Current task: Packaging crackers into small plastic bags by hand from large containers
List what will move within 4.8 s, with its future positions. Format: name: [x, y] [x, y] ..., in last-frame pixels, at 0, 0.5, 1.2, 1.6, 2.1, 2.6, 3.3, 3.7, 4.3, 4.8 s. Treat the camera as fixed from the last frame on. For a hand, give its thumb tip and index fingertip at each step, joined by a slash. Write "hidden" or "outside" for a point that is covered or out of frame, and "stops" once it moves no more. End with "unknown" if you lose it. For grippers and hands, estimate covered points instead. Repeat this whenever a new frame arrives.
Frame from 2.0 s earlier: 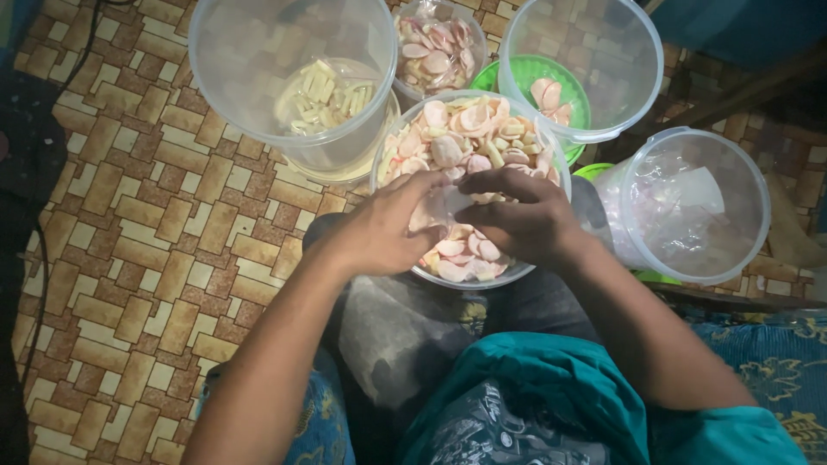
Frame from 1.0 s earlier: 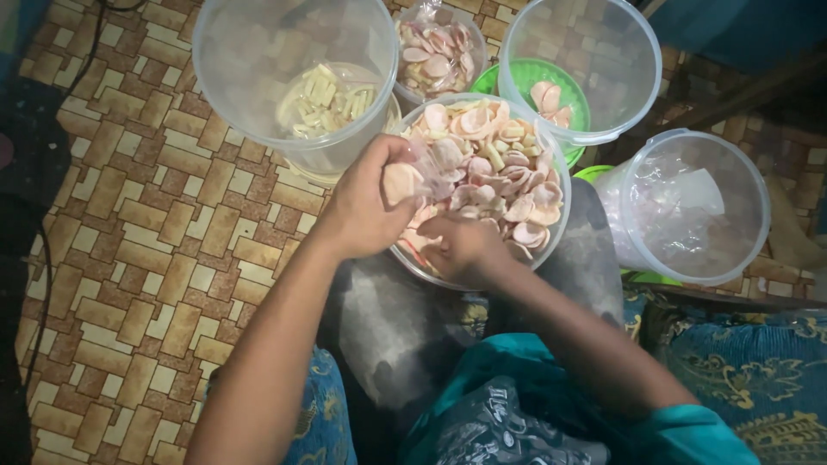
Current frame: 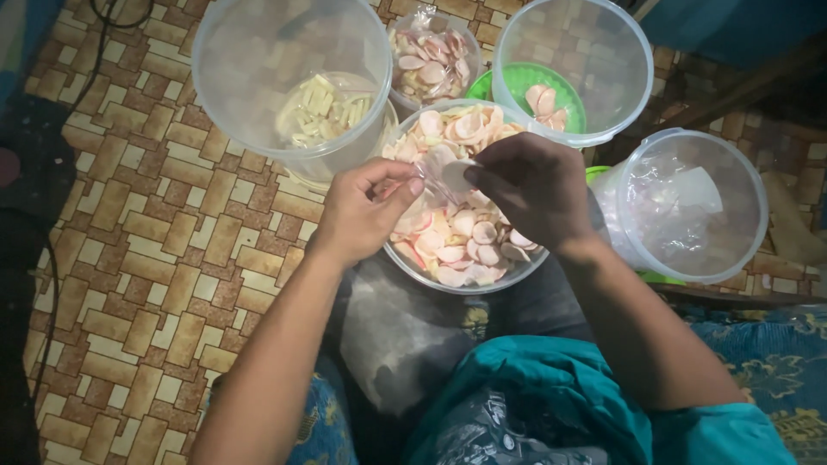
small clear plastic bag: [424, 181] [425, 188] [419, 188] [426, 187] [405, 173] [401, 170] [410, 185] [416, 193] stops
round pale pink cracker: [459, 176] [442, 190] hidden hidden hidden hidden hidden hidden hidden hidden
pale yellow stick cracker: hidden hidden hidden hidden hidden hidden hidden [454, 174] [451, 193] [443, 190]
left hand: [420, 182]/[419, 172] [424, 183]/[426, 172] [417, 173]/[419, 164] [425, 177]/[429, 171] [386, 153]/[374, 141] [400, 166]/[389, 153] [406, 166]/[408, 163] [421, 183]/[411, 172] stops
right hand: [471, 173]/[480, 155] [454, 183]/[453, 170] [439, 195]/[440, 187] [440, 200]/[436, 195] [541, 181]/[534, 177] [499, 228]/[491, 205] [486, 160]/[490, 145] [464, 180]/[460, 166] [464, 193]/[457, 182] [453, 191]/[448, 180]

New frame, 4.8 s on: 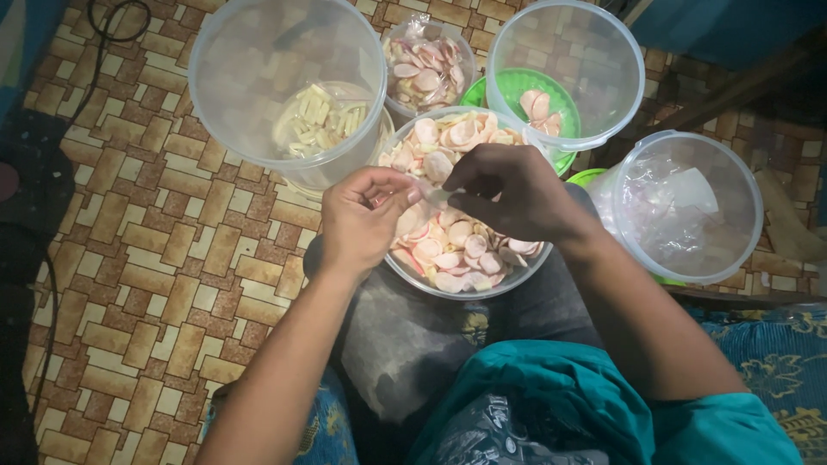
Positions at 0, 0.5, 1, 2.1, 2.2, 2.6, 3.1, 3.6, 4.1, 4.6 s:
small clear plastic bag: [417, 203] [419, 202] [413, 197] [415, 186] stops
pale yellow stick cracker: [438, 198] [439, 197] [418, 192] hidden hidden hidden hidden hidden hidden hidden
left hand: [421, 190]/[410, 177] [418, 183]/[411, 172] [396, 166]/[397, 160] [415, 180]/[399, 154] [413, 179]/[402, 155] [410, 179]/[399, 158] [419, 188]/[411, 165] [420, 183]/[410, 161] [426, 188]/[411, 162] [413, 182]/[397, 154]
right hand: [449, 199]/[443, 188] [449, 205]/[449, 190] [424, 209]/[429, 187] [438, 192]/[434, 192] [440, 195]/[438, 194] [434, 193]/[439, 199] [435, 192]/[441, 199] [442, 186]/[444, 190] [437, 192]/[442, 158] [440, 197]/[450, 161]

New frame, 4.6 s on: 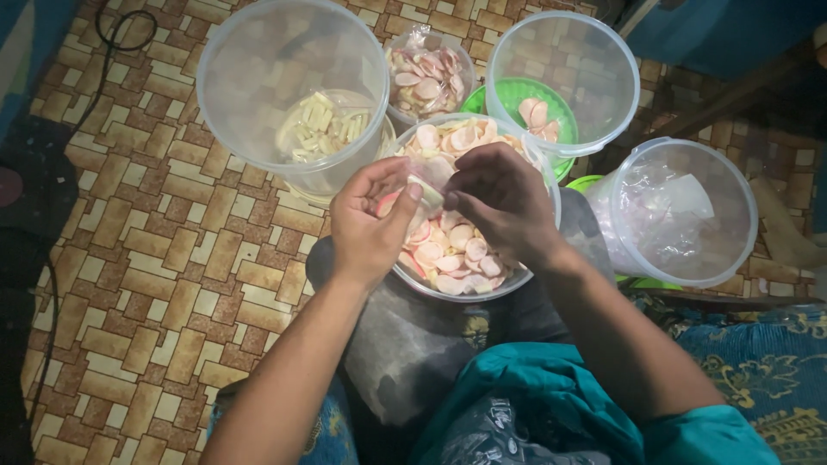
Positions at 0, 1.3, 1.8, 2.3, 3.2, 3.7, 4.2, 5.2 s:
small clear plastic bag: [421, 189] [445, 222] [448, 229] [497, 185] [544, 139] stops
small clear plastic bag: hidden hidden hidden hidden hidden [686, 195] [755, 190] [676, 188]
left hand: [417, 185]/[402, 158] [431, 228]/[437, 220] [435, 229]/[436, 225] [424, 234]/[434, 191] [422, 262]/[427, 235] [419, 266]/[425, 237] [664, 287]/[647, 223] [639, 194]/[629, 188]
right hand: [443, 199]/[453, 164] [472, 224]/[467, 218] [456, 245]/[450, 208] [536, 170]/[522, 156] [602, 222]/[609, 211] [701, 194]/[690, 200] [776, 192]/[757, 190] [722, 203]/[723, 192]

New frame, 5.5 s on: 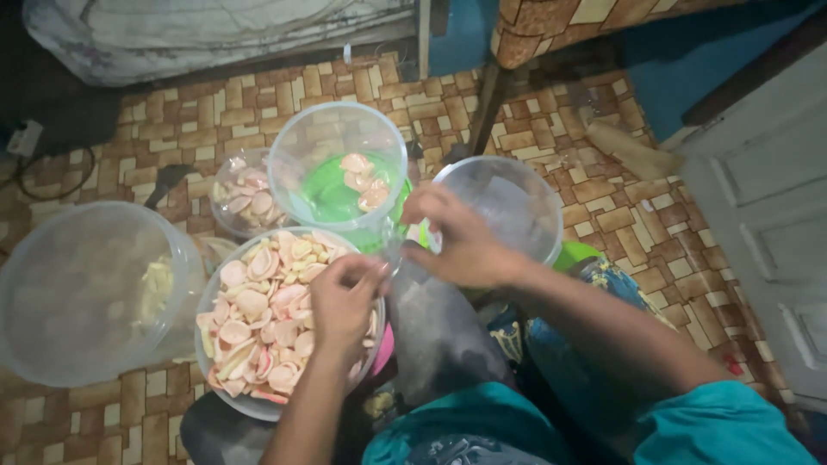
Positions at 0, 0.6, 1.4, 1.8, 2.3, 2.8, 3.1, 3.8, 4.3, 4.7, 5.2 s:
small clear plastic bag: [394, 254] [274, 354] [280, 355] [269, 355] [244, 353] [229, 347] [226, 357] [154, 353] [166, 354] [173, 353] [199, 356]
round pale pink cracker: hidden hidden hidden hidden hidden hidden hidden hidden hidden [260, 321] [203, 353]
left hand: [391, 266]/[381, 265] [288, 387]/[287, 385] [302, 394]/[282, 393] [263, 371]/[258, 377] [242, 376]/[236, 369] [229, 374]/[220, 382] [229, 388]/[208, 337] [173, 362]/[114, 344] [169, 373]/[128, 346] [179, 373]/[140, 344] [199, 379]/[172, 350]
right hand: [401, 252]/[406, 226] [270, 398]/[275, 386] [287, 377]/[290, 375] [290, 347]/[288, 343] [266, 354]/[253, 347] [259, 337]/[247, 333] [231, 369]/[216, 367] [287, 338]/[276, 319] [273, 333]/[274, 323] [279, 333]/[275, 329] [209, 352]/[213, 331]

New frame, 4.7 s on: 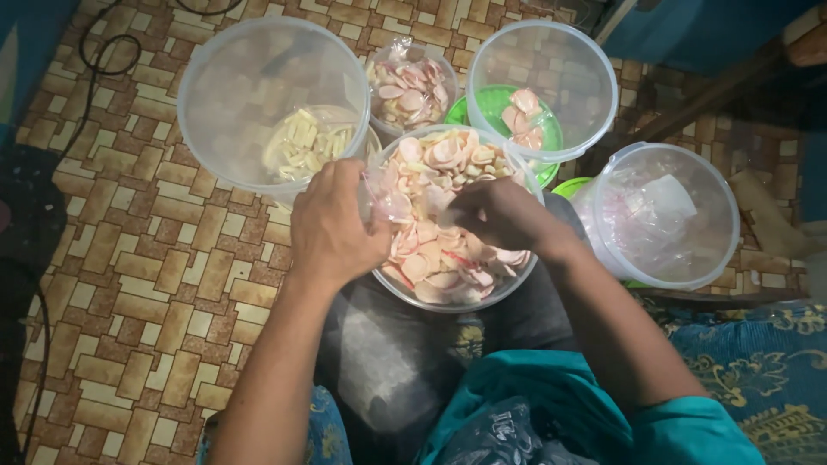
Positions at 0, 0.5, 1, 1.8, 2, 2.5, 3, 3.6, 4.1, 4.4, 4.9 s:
small clear plastic bag: [384, 191] [409, 206] [402, 210] [388, 181] [394, 181] [405, 189] [407, 197] [405, 204] [406, 206] [396, 180] [394, 182]
pale yellow stick cracker: hidden hidden hidden hidden hidden [465, 179] [434, 186] hidden hidden hidden hidden
left hand: [379, 213]/[363, 168] [398, 227]/[390, 188] [402, 232]/[382, 193] [371, 187]/[372, 166] [362, 175]/[368, 172] [376, 182]/[373, 173] [393, 191]/[389, 179] [398, 184]/[398, 174] [410, 189]/[407, 176] [392, 181]/[380, 154] [378, 192]/[377, 155]
right hand: [455, 223]/[447, 217] [434, 205]/[445, 186] [398, 231]/[399, 206] [445, 207]/[441, 206] [447, 228]/[436, 231] [462, 182]/[474, 165] [443, 182]/[451, 171] [413, 215]/[423, 186] [412, 215]/[411, 212] [443, 212]/[437, 206] [448, 253]/[447, 240]

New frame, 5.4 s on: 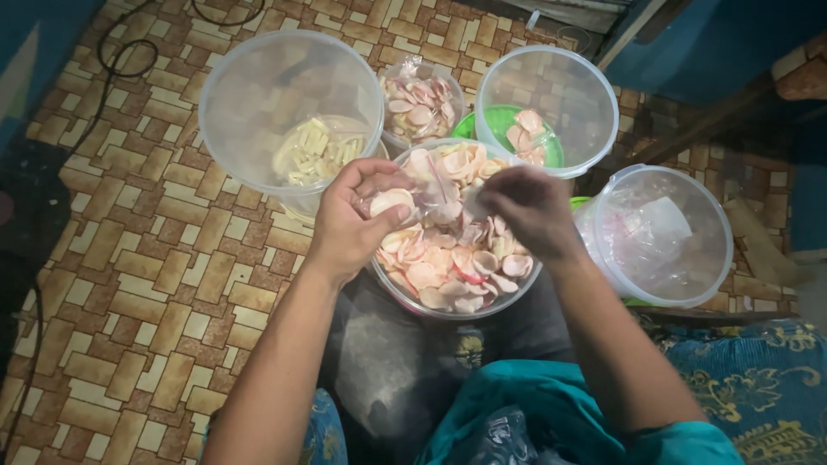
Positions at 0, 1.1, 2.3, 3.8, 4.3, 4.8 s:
small clear plastic bag: [413, 194] [421, 211] [417, 211] stops
round pale pink cracker: [477, 203] [436, 201] hidden hidden hidden hidden
pale oblong cracker: hidden hidden hidden [473, 182] [462, 194] [460, 192]
left hand: [405, 206]/[391, 165] [418, 202]/[421, 182] [416, 192]/[422, 179] [415, 205]/[406, 172] [420, 209]/[414, 177] [421, 208]/[418, 179]
right hand: [479, 198]/[481, 181] [444, 203]/[447, 205] [436, 211]/[431, 207] [486, 180]/[479, 170] [478, 192]/[471, 187] [477, 191]/[470, 185]

